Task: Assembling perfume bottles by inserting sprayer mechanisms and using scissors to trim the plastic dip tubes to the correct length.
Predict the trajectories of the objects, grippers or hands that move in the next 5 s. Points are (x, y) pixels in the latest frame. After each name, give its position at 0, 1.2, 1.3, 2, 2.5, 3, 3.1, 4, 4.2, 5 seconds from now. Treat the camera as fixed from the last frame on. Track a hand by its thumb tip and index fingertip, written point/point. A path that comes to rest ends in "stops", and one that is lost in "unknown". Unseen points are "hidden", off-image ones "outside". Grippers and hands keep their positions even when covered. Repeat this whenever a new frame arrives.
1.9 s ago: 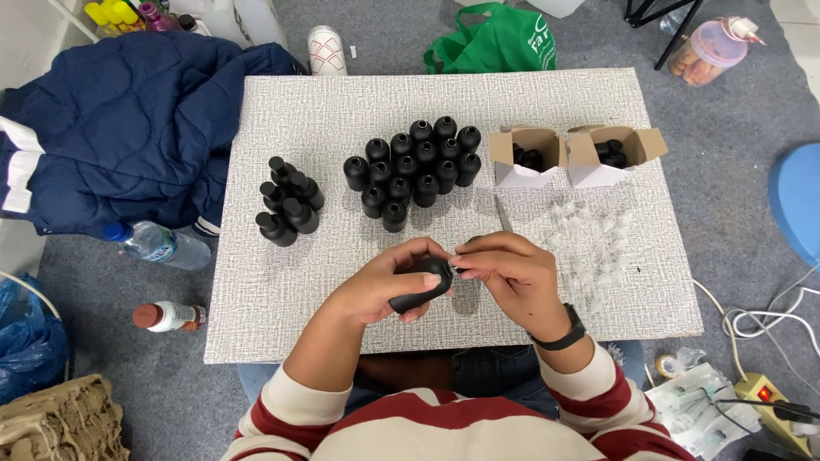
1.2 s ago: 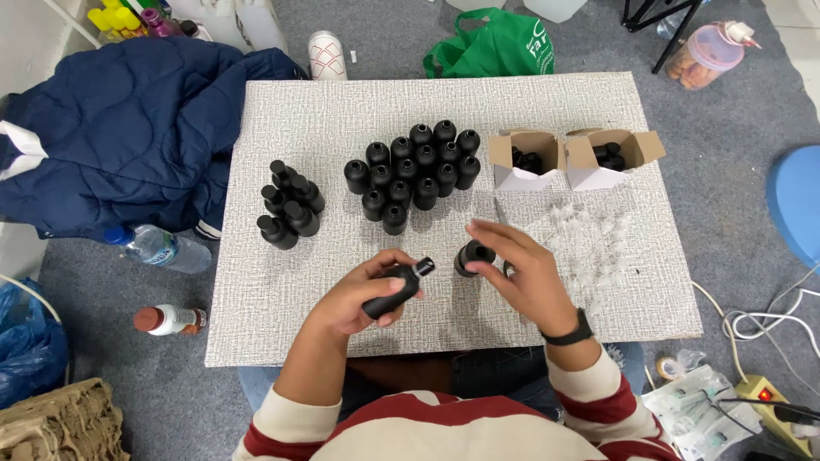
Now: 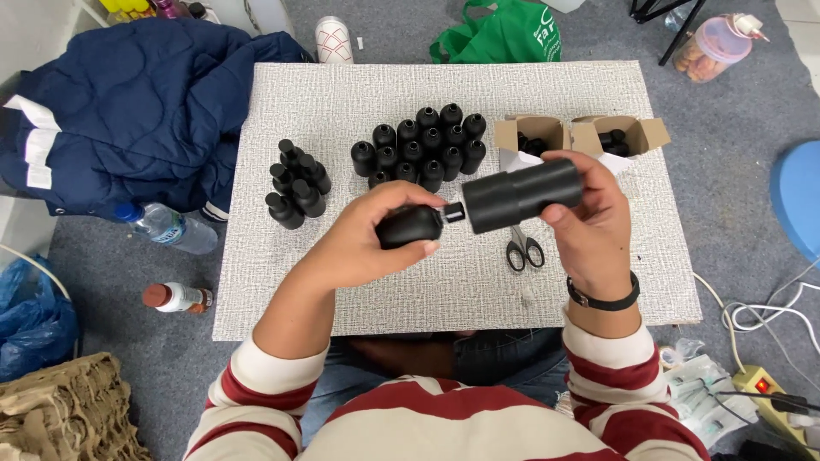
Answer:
black perfume bottle with sprayer: (413, 227) (398, 213) (404, 214) (415, 253) (418, 261) (420, 255) (420, 255) (407, 274) (404, 286) (410, 303)
black cylindrical collar pressing tool: (521, 195) (463, 252) (469, 249) (500, 259) (500, 271) (501, 267) (501, 267) (476, 279) (473, 285) (475, 303)
left hand: (433, 249)/(442, 207) (395, 181)/(404, 187) (393, 188)/(407, 184) (435, 275)/(428, 248) (436, 282)/(430, 258) (441, 278)/(434, 251) (441, 277)/(434, 251) (415, 286)/(418, 265) (408, 301)/(409, 278) (422, 312)/(416, 303)
right hand: (547, 205)/(554, 157) (453, 280)/(454, 240) (458, 278)/(460, 237) (485, 287)/(483, 241) (483, 296)/(481, 250) (486, 289)/(484, 248) (485, 289)/(484, 247) (468, 300)/(462, 254) (468, 308)/(462, 262) (461, 322)/(459, 282)

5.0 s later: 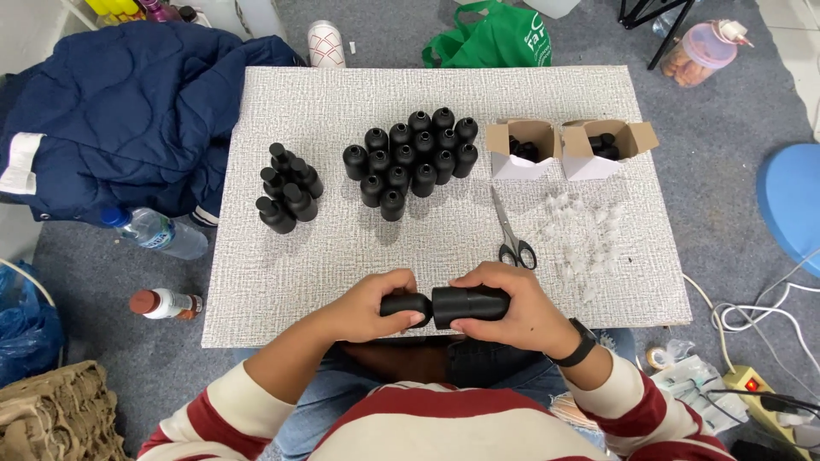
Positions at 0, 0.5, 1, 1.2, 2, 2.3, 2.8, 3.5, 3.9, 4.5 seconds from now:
black perfume bottle with sprayer: (405, 307) (402, 302) (405, 294) (413, 296) (450, 314) (458, 308) (439, 292) (446, 298) (433, 278) (457, 266)
black cylindrical collar pressing tool: (470, 306) (466, 299) (471, 279) (475, 261) (486, 242) (493, 241) (486, 227) (490, 230) (482, 208) (505, 182)
left hand: (417, 316)/(411, 306) (413, 312)/(406, 299) (410, 299)/(416, 284) (407, 296)/(427, 286) (461, 303)/(483, 289) (471, 304)/(480, 292) (436, 273)/(457, 266) (457, 289)/(461, 258) (424, 263)/(447, 251) (446, 239)/(480, 255)
right hand: (456, 325)/(454, 285) (451, 315)/(452, 282) (475, 281)/(470, 254) (485, 263)/(480, 230) (493, 212)/(474, 209) (507, 210)/(482, 209) (509, 207)/(482, 193) (492, 206)/(472, 204) (520, 188)/(471, 172) (518, 165)/(491, 147)

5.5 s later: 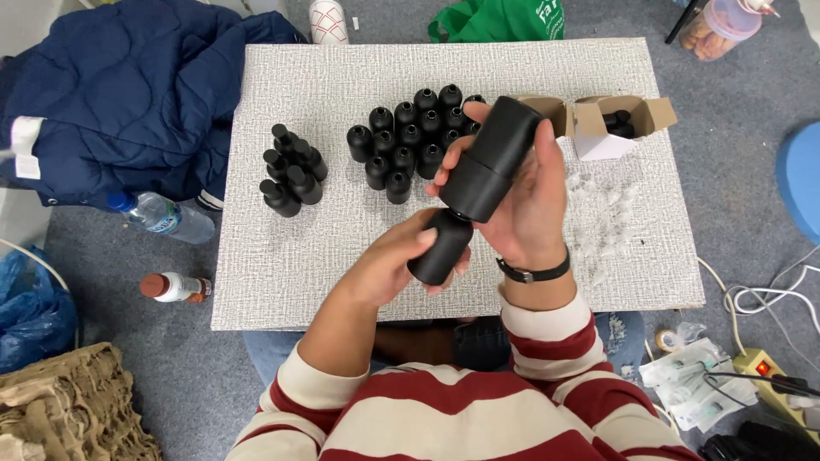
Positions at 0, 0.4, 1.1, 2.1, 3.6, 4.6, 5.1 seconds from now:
black perfume bottle with sprayer: (441, 247) (444, 251) (446, 252) (419, 242) (418, 291) (437, 241) (435, 260)
black cylindrical collar pressing tool: (492, 159) (504, 165) (497, 168) (491, 174) (482, 207) stops
left hand: (432, 236)/(460, 227) (426, 226)/(476, 242) (463, 251)/(449, 234) (412, 240)/(431, 212) (413, 262)/(424, 267) (431, 245)/(430, 214) (433, 253)/(430, 236)
right hand: (542, 123)/(473, 112) (538, 132)/(499, 124) (504, 137)/(483, 132) (467, 185)/(500, 154) (435, 270)/(441, 282) (427, 265)/(444, 227) (432, 281)/(434, 241)

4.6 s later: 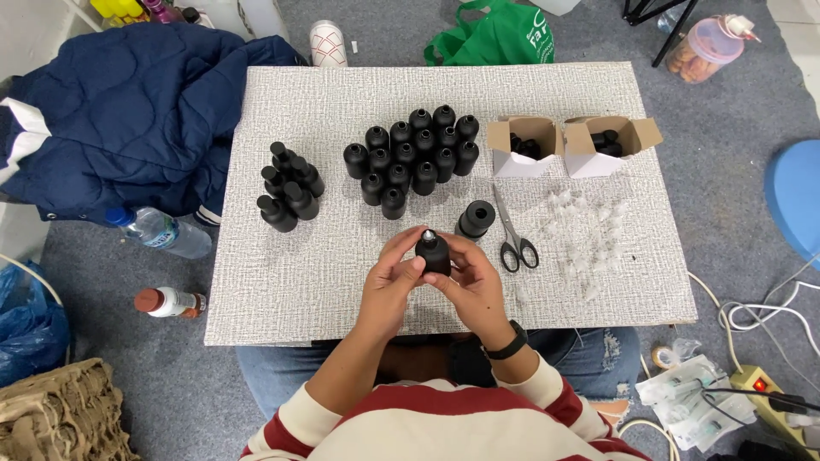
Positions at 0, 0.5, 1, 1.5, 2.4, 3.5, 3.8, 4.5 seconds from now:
black perfume bottle with sprayer: (432, 255) (430, 273) (446, 279) (446, 282) (435, 287) (434, 275) (452, 226) (484, 225)
left hand: (425, 258)/(425, 229) (428, 266)/(425, 250) (427, 267)/(426, 253) (437, 289)/(434, 265) (418, 288)/(418, 265) (414, 269)/(414, 250) (410, 234)/(412, 207) (429, 230)/(428, 203)
right hand: (423, 278)/(438, 242) (427, 294)/(429, 255) (462, 258)/(440, 264) (466, 254)/(439, 271) (459, 262)/(425, 291) (460, 260)/(436, 275) (461, 247)/(465, 205) (492, 241)/(502, 235)

